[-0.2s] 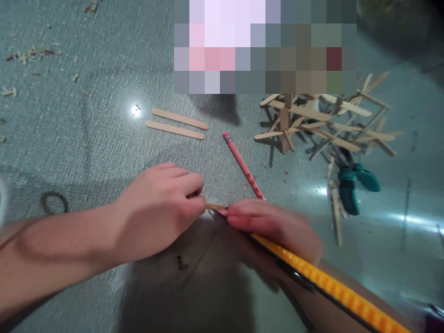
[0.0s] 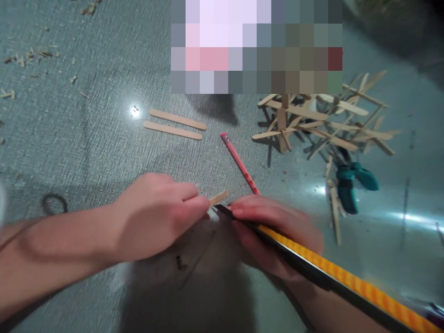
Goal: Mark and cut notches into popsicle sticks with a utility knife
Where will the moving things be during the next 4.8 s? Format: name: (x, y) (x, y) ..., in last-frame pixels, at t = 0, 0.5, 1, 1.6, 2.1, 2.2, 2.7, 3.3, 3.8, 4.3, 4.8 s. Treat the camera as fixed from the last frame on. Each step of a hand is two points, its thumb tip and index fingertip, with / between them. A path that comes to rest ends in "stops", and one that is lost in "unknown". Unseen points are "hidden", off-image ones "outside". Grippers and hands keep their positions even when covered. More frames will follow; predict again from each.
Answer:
yellow and black utility knife: (309, 264) (306, 270) (285, 274) (271, 279) (267, 285) (271, 284) (264, 282) (273, 280) (271, 279) (267, 283) (285, 274)
wooden popsicle stick: (210, 203) (205, 209) stops
left hand: (202, 203)/(193, 210) (193, 216)/(218, 200) (191, 212)/(219, 201) (196, 217)/(217, 202) (203, 218)/(216, 201) (203, 217)/(217, 201) (203, 213)/(217, 201) (203, 214)/(217, 202) (201, 214)/(217, 201) (202, 215)/(216, 203) (195, 210)/(218, 201)
right hand: (233, 221)/(228, 219) (229, 225)/(220, 228) (222, 227)/(210, 230) (218, 236)/(203, 234) (218, 239)/(205, 241) (220, 238)/(206, 238) (217, 237)/(203, 235) (220, 239)/(201, 238) (219, 237)/(199, 235) (219, 239)/(201, 235) (223, 231)/(216, 233)

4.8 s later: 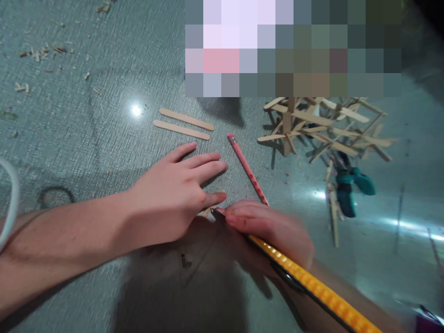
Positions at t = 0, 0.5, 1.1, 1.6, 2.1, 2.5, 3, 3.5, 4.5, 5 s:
yellow and black utility knife: (291, 271) (281, 275) (282, 274) (290, 273) (287, 274) (294, 273) (284, 273) (286, 273) (282, 276) (309, 263)
left hand: (200, 209)/(223, 200) (202, 212)/(223, 200) (200, 212)/(221, 200) (198, 215)/(221, 202) (200, 213)/(222, 201) (199, 213)/(223, 201) (199, 212)/(220, 201) (201, 212)/(222, 201) (207, 217)/(219, 201) (207, 212)/(220, 199)
right hand: (229, 229)/(223, 231) (228, 236)/(218, 231) (227, 235)/(214, 227) (229, 233)/(217, 229) (229, 235)/(218, 232) (232, 233)/(220, 230) (231, 236)/(217, 232) (231, 233)/(213, 230) (225, 232)/(216, 235) (235, 221)/(232, 223)

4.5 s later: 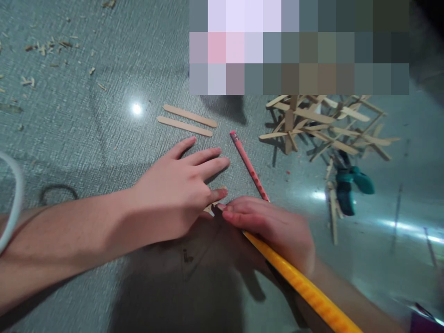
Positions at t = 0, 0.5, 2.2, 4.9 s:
yellow and black utility knife: (284, 268) (310, 256) (281, 262) (266, 264)
left hand: (209, 213)/(221, 198) (209, 208)/(222, 195) (209, 192)/(210, 202) (202, 195)/(207, 202)
right hand: (227, 226)/(219, 229) (237, 217)/(235, 218) (241, 225)/(221, 217) (233, 230)/(215, 225)

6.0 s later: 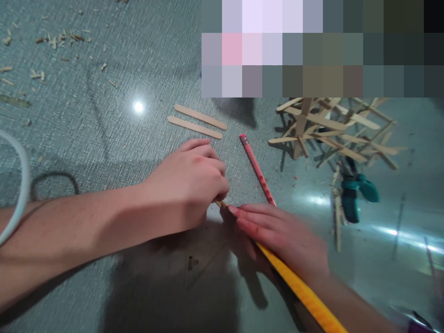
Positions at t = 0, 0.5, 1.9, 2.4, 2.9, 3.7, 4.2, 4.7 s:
yellow and black utility knife: (283, 272) (275, 270) (280, 273) (276, 273) (279, 273) (275, 275) (258, 280) hidden

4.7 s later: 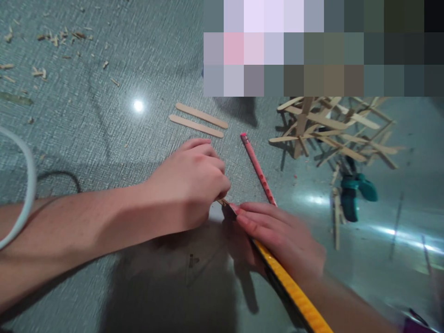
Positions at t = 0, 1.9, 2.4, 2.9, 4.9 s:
yellow and black utility knife: hidden (290, 268) (288, 270) (286, 272) (391, 278)
left hand: (209, 195)/(215, 203) (204, 196)/(211, 202) (207, 196)/(212, 202) (208, 197)/(210, 200) (228, 207)/(211, 208)

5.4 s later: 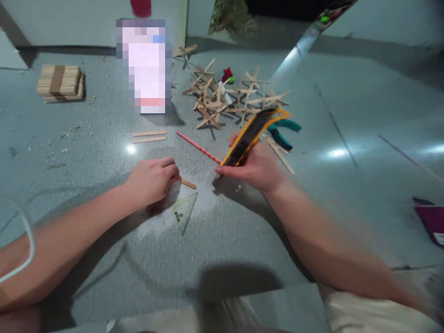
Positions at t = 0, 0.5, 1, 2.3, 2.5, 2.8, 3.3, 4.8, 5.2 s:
yellow and black utility knife: (243, 148) (221, 184) (221, 178) stops
wooden popsicle stick: (181, 180) (189, 191) (197, 202) (212, 183) (223, 175) (220, 179) (227, 187) (198, 210) (187, 216)
left hand: (173, 175)/(174, 179) (177, 184)/(178, 186) (188, 201)/(190, 200) (170, 176)/(177, 174) (177, 184)/(184, 174) (184, 184)/(181, 155) (168, 203)/(174, 184) (147, 209)/(142, 184) (181, 219)/(189, 214)
right hand: (214, 172)/(226, 154) (229, 195)/(230, 189) (199, 209)/(193, 222) (220, 197)/(206, 202) (230, 191)/(214, 195) (228, 195)/(213, 199) (237, 206)/(218, 204) (211, 225)/(207, 232) (196, 222)/(200, 232)

